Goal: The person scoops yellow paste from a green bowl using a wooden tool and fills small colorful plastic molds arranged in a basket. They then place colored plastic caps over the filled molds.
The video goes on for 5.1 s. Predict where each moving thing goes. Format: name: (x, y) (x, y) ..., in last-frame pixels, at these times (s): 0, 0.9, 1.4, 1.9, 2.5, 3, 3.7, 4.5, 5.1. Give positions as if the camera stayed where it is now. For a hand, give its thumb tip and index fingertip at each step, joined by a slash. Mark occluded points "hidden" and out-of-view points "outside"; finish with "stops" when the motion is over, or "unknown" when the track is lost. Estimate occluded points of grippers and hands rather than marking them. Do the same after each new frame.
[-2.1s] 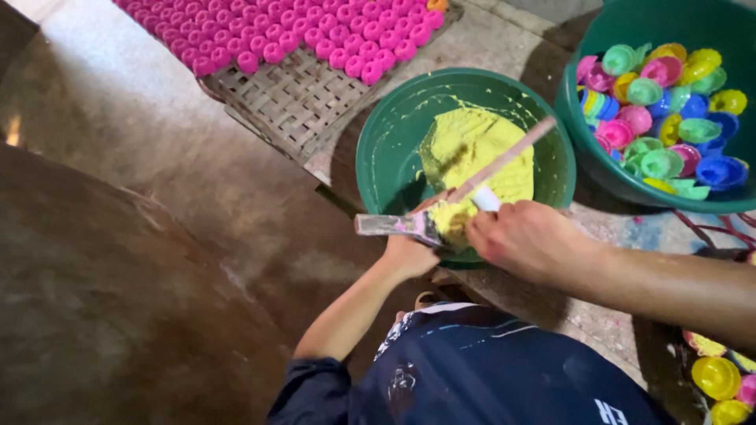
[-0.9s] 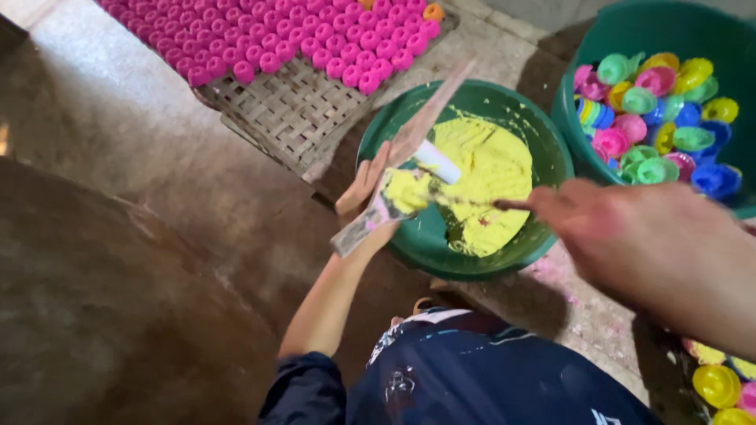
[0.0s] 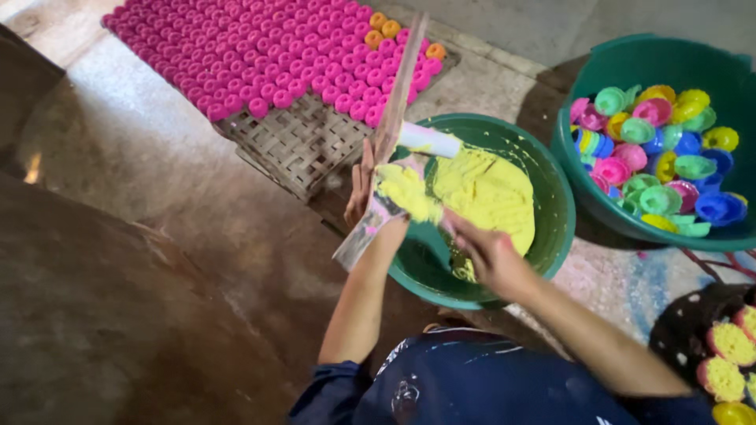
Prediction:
wooden press base with brass barrel: (390, 198) (375, 190) (587, 373) outside outside outside outside outside outside
wooden press handle with white plunger: (391, 124) (393, 112) outside outside outside outside outside outside outside
wooden spatula: (446, 220) (485, 224) (455, 218) stops
round basket tray of molds: (715, 354) (715, 354) (715, 354) (715, 354) outside outside outside stops
left hand: (409, 181)/(386, 160) (405, 205)/(401, 183) outside/(618, 380) outside outside/(692, 376) (726, 410)/(723, 365) outside outside outside
right hand: (460, 249)/(442, 212) (504, 236)/(511, 190) outside outside outside outside outside outside outside

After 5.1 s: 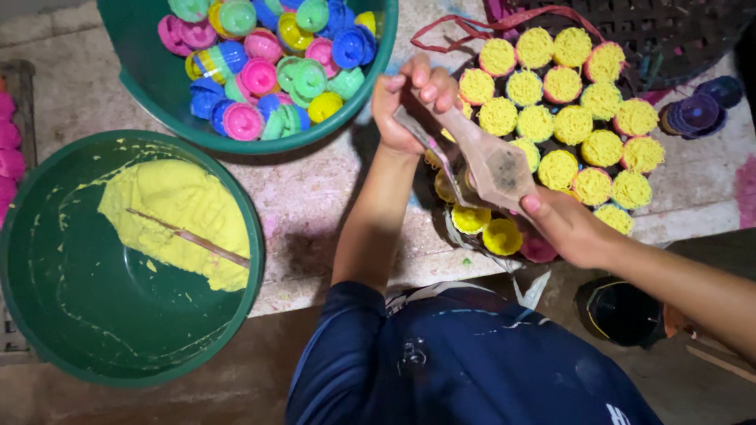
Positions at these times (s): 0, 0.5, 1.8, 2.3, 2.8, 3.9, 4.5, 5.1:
wooden press base with brass barrel: (470, 187) (465, 180) (507, 164) (484, 209) (463, 206) (483, 198) (510, 180) (677, 202)
wooden press handle with white plunger: (501, 170) (498, 165) (553, 161) (503, 183) (477, 185) (496, 172) (536, 162) (709, 202)
left hand: (399, 79)/(415, 88) (399, 73)/(417, 81) (436, 194)/(429, 155) (376, 124)/(404, 142) (356, 123)/(384, 144) (382, 119)/(398, 137) (444, 212)/(430, 170) (473, 245)/(473, 228)
right hand: (530, 198)/(506, 197) (525, 192)/(509, 201) (588, 200)/(544, 201) (538, 196)/(557, 232) (510, 201)/(522, 210) (527, 189)/(537, 198) (567, 187)/(562, 206) (722, 250)/(660, 238)

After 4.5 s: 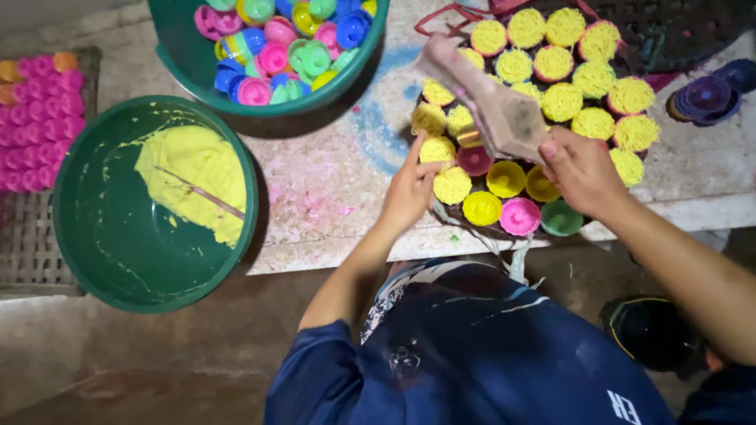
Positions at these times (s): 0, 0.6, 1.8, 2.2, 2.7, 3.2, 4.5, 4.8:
wooden press base with brass barrel: (490, 139) (674, 169) (426, 400) outside (41, 394) (74, 337) (56, 325) (115, 302)
wooden press handle with white plunger: (515, 120) (709, 168) (481, 402) outside (64, 322) (0, 299) (3, 273) (95, 238)
wooden spatula: (201, 192) (201, 192) (201, 192) (201, 192) (201, 192) (201, 192) (184, 218) (161, 227)
left hand: (433, 174)/(422, 135) (460, 207)/(461, 191) (488, 367)/(491, 360) outside (54, 420)/(86, 352) (77, 304)/(49, 303) (70, 299)/(6, 295) (145, 281)/(98, 253)
right hand: (541, 142)/(545, 167) (721, 217)/(659, 210) outside/(520, 358) outside (43, 253)/outside (178, 189)/(179, 173) (120, 247)/(134, 240) (106, 286)/(99, 277)

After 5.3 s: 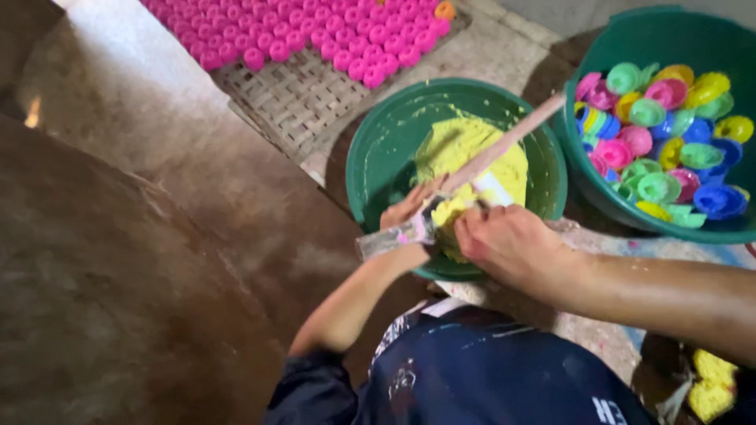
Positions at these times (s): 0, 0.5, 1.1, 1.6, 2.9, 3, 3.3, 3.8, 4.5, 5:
wooden press base with brass barrel: (428, 224) (433, 217) (394, 177) (372, 151) outside outside outside outside outside outside
wooden press handle with white plunger: (472, 169) (466, 168) (392, 109) (376, 94) outside outside outside outside outside outside
wooden spatula: (482, 210) (477, 211) (471, 234) (487, 215) (443, 168) stops
left hand: (443, 230)/(443, 187) (444, 233)/(445, 181) (404, 159)/(396, 136) (402, 150)/(389, 130) outside outside outside outside outside outside
right hand: (482, 239)/(476, 226) (482, 238)/(480, 227) (468, 237)/(450, 204) (495, 229)/(481, 205) outside outside outside outside outside outside

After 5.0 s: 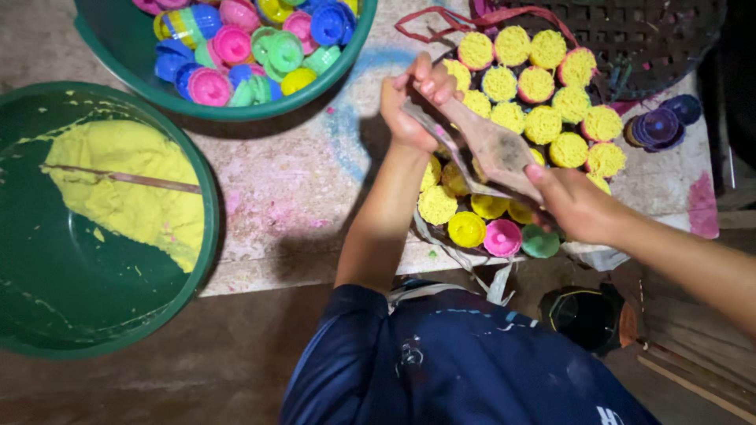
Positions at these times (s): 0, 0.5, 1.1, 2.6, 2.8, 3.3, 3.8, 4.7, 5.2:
wooden press base with brass barrel: (470, 171) (482, 161) (519, 126) (537, 171) (535, 176) (556, 170) (549, 182) outside outside
wooden press handle with white plunger: (504, 153) (516, 143) (560, 127) (560, 154) (558, 160) (578, 154) (578, 176) outside outside
left hand: (403, 74)/(416, 79) (411, 63)/(424, 68) (452, 176)/(460, 145) (497, 78)/(499, 97) (495, 78)/(496, 98) (510, 75)/(509, 95) (492, 164)/(488, 166) outside outside
right hand: (536, 166)/(530, 201) (544, 157)/(550, 190) (589, 159)/(559, 186) (599, 172)/(596, 201) (594, 175)/(589, 206) (609, 169)/(603, 195) (618, 195)/(599, 222) outside/(652, 412) outside

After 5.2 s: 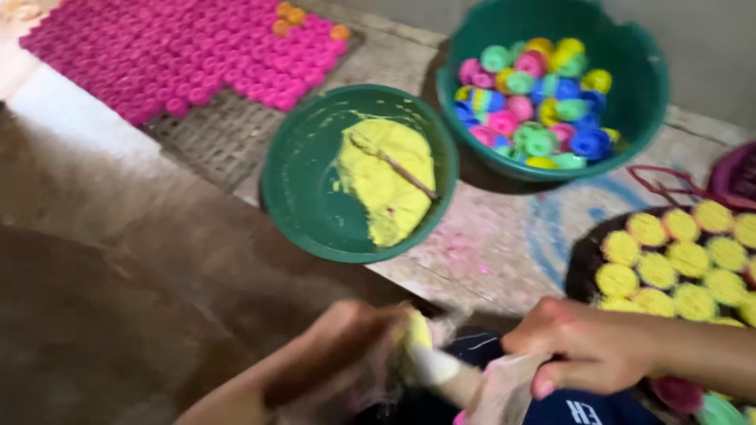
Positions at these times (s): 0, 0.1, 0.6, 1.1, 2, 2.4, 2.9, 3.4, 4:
wooden press base with brass barrel: (396, 348) (301, 281) (288, 198) (284, 199) (285, 189) (341, 199) (312, 174) (327, 158) (328, 161)
wooden press handle with white plunger: (499, 390) (468, 340) (293, 141) (268, 145) (271, 139) (349, 152) (306, 124) (295, 90) (307, 98)
wooden spatula: (398, 169) (398, 169) (399, 155) (401, 183) (394, 204) (414, 187) (404, 159) (411, 167) (405, 197)
left hand: (405, 361)/(411, 338) (366, 338)/(374, 317) (316, 196)/(305, 180) (305, 180)/(278, 161) (304, 178)/(275, 156) (348, 203)/(326, 165) (331, 172)/(312, 144) (339, 162)/(314, 134) (331, 160)/(290, 120)
right hand: (541, 393)/(535, 372) (506, 333)/(509, 304) (386, 157)/(386, 137) (394, 169)/(392, 166) (391, 204)/(362, 199) (426, 169)/(393, 164) (407, 161)/(383, 137) (400, 172)/(390, 153) (392, 189)/(378, 172)

